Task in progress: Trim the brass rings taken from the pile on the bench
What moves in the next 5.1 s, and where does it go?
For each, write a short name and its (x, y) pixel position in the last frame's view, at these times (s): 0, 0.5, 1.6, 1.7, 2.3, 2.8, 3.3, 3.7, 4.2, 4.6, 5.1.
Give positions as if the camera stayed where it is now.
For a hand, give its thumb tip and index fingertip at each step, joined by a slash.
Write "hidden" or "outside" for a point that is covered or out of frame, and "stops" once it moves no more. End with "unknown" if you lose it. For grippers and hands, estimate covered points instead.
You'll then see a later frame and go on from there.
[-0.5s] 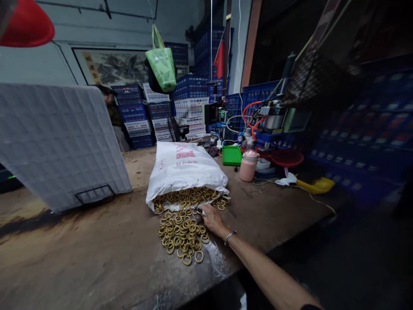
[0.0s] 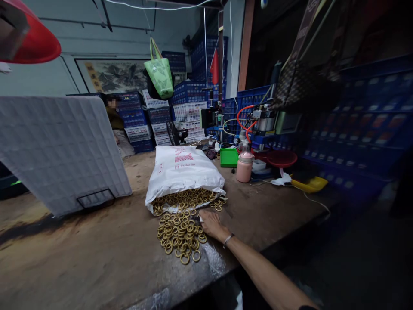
small trimming knife: (198, 219) (206, 238) (192, 256) (192, 257) (195, 262) (185, 282) (193, 262) (196, 253) (195, 258) stops
brass ring: (196, 256) (196, 256) (185, 275) (185, 278) (184, 273) (179, 281) (183, 290) hidden hidden hidden hidden
brass ring: hidden hidden hidden hidden hidden (195, 256) (193, 256) (192, 256) (185, 270) stops
right hand: (202, 222)/(201, 219) (199, 238)/(199, 241) (185, 263)/(188, 271) (186, 264)/(189, 272) (189, 262)/(187, 272) (193, 287)/(184, 283) (204, 267)/(196, 261) (200, 258)/(197, 248) (188, 264)/(187, 263) (183, 265)/(186, 268) (188, 260)/(188, 271)

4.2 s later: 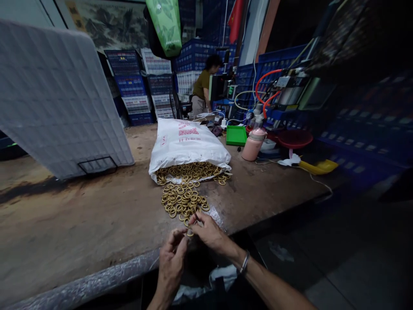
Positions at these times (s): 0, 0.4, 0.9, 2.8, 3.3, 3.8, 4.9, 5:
small trimming knife: (199, 222) (197, 223) (199, 223) (194, 223) (195, 221) (195, 220) (188, 229) (190, 223)
right hand: (192, 227)/(191, 226) (188, 227)/(190, 230) (193, 223)/(192, 232) (187, 231)/(188, 234) unknown

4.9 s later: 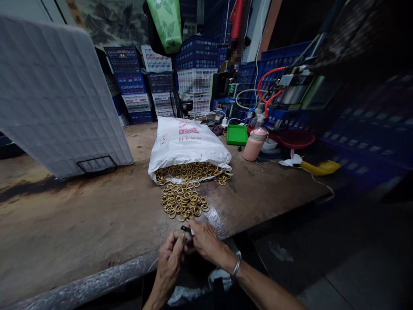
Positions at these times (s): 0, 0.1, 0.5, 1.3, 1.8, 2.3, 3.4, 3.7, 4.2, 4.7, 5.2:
small trimming knife: (187, 230) (190, 224) (186, 218) (196, 213) (196, 206) (196, 207) (189, 217) (190, 217) (195, 207) (192, 211) (191, 213)
handful of brass rings: hidden hidden (172, 263) hidden hidden hidden hidden hidden (177, 232) (175, 234) hidden
brass ring: (183, 234) (188, 242) hidden hidden hidden hidden hidden hidden hidden hidden hidden
left hand: (186, 237)/(186, 247) (186, 240)/(186, 251) (175, 239)/(178, 241) (180, 217)/(180, 219) (189, 212)/(190, 217) unknown
right hand: (197, 236)/(190, 230) (198, 232)/(192, 227) (193, 222)/(188, 212) (192, 213)/(190, 217) (189, 206)/(191, 215) (189, 208)/(189, 213) (197, 221)/(191, 218) (196, 223)/(189, 220) (191, 209)/(189, 216) (183, 213)/(183, 217) (182, 215)/(183, 221)

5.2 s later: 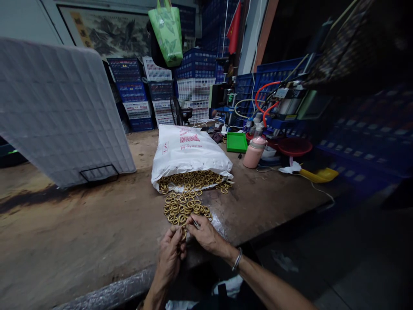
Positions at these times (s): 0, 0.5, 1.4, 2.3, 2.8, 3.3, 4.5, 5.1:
small trimming knife: (196, 224) (194, 224) (190, 232) (178, 209) (176, 207) (187, 200) (192, 216) (188, 224)
right hand: (187, 226)/(188, 232) (186, 226)/(190, 232) (199, 239)/(191, 237) (184, 212)/(182, 207) (182, 215)/(181, 207) (185, 205)/(181, 206) (183, 216)/(186, 224) (189, 226)/(185, 228)

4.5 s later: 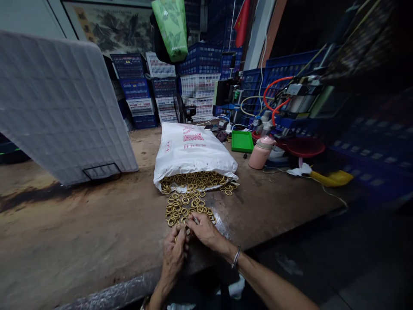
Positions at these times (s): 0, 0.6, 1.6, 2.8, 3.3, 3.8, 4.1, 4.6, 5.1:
small trimming knife: (195, 220) (191, 227) (180, 210) (190, 223) (190, 224) (182, 233) (187, 220) (181, 202) (182, 203)
left hand: (185, 227)/(187, 231) (183, 229)/(184, 232) (171, 236)/(174, 236) (178, 231)/(180, 233) (176, 232)/(177, 238) (175, 232)/(177, 234) (178, 236)/(179, 243) (173, 237)/(176, 239) (175, 237)/(177, 239)
right hand: (186, 220)/(189, 227) (192, 230)/(188, 232) (186, 214)/(184, 209) (180, 226)/(182, 231) (184, 227)/(182, 231) (189, 237)/(184, 233) (195, 226)/(191, 221) (186, 204)/(184, 200) (188, 204)/(186, 201)

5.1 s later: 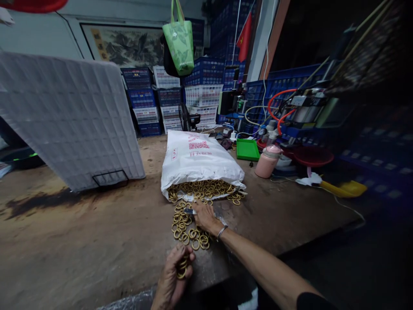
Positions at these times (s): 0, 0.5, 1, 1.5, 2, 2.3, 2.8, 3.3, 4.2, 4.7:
small trimming knife: (190, 212) (190, 214) (191, 214) (191, 212) (202, 251) (205, 255) (210, 252) (203, 255) (201, 247) (189, 235)
handful of brass rings: (182, 266) (183, 270) (183, 281) hidden hidden hidden hidden (198, 293) outside (183, 297)
left hand: (185, 247)/(186, 250) (187, 246)/(187, 249) (187, 259)/(187, 255) (189, 259)/(190, 262) (190, 257)/(191, 253) (193, 263)/(195, 265) (202, 262)/(204, 270) (197, 265)/(197, 271) (200, 279)/(201, 287) (185, 274)/(187, 269)
right hand: (196, 213)/(193, 210) (198, 214)/(194, 212) (197, 213)/(192, 211) (194, 214)/(192, 211) (205, 253)/(196, 253) (198, 257)/(198, 259) (199, 252)/(204, 260) (203, 260)/(200, 263) (210, 251)/(203, 245) (195, 239)/(192, 230)

